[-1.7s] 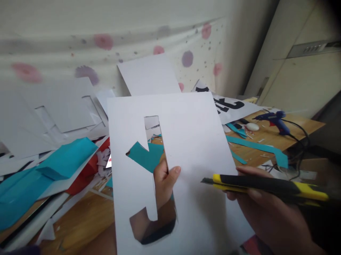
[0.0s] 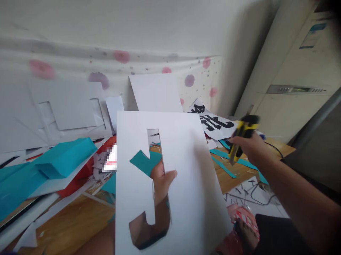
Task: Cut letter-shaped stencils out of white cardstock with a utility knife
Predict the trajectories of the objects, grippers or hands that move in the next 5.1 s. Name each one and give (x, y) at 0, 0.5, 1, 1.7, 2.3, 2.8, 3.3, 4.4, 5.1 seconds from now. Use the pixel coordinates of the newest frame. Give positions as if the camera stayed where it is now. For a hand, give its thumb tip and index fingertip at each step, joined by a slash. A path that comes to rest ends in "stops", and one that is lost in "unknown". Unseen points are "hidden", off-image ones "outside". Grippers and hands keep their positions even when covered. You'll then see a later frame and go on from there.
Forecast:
white cardstock sheet with cut-out: (170, 181) (163, 176) (168, 185) (172, 177) (170, 181) (171, 181) (169, 178) (165, 176) (161, 173)
yellow and black utility knife: (242, 137) (224, 158) (224, 158) (224, 158) (224, 158) (224, 158) hidden (244, 143) (223, 172)
left hand: (177, 171)/(177, 163) (170, 162)/(167, 156) (173, 165)/(172, 163) (180, 169)/(178, 168) (184, 174)/(184, 172) (179, 171)/(179, 166) (176, 166)/(176, 168) (179, 169)/(180, 172) (176, 169)/(177, 170)
right hand: (229, 143)/(231, 145) (209, 160)/(210, 161) (200, 186)/(195, 188) (187, 181)/(193, 189) (186, 172)/(195, 179) (186, 171)/(194, 178) (204, 158)/(201, 161) (237, 143)/(233, 138) (206, 174)/(203, 166)

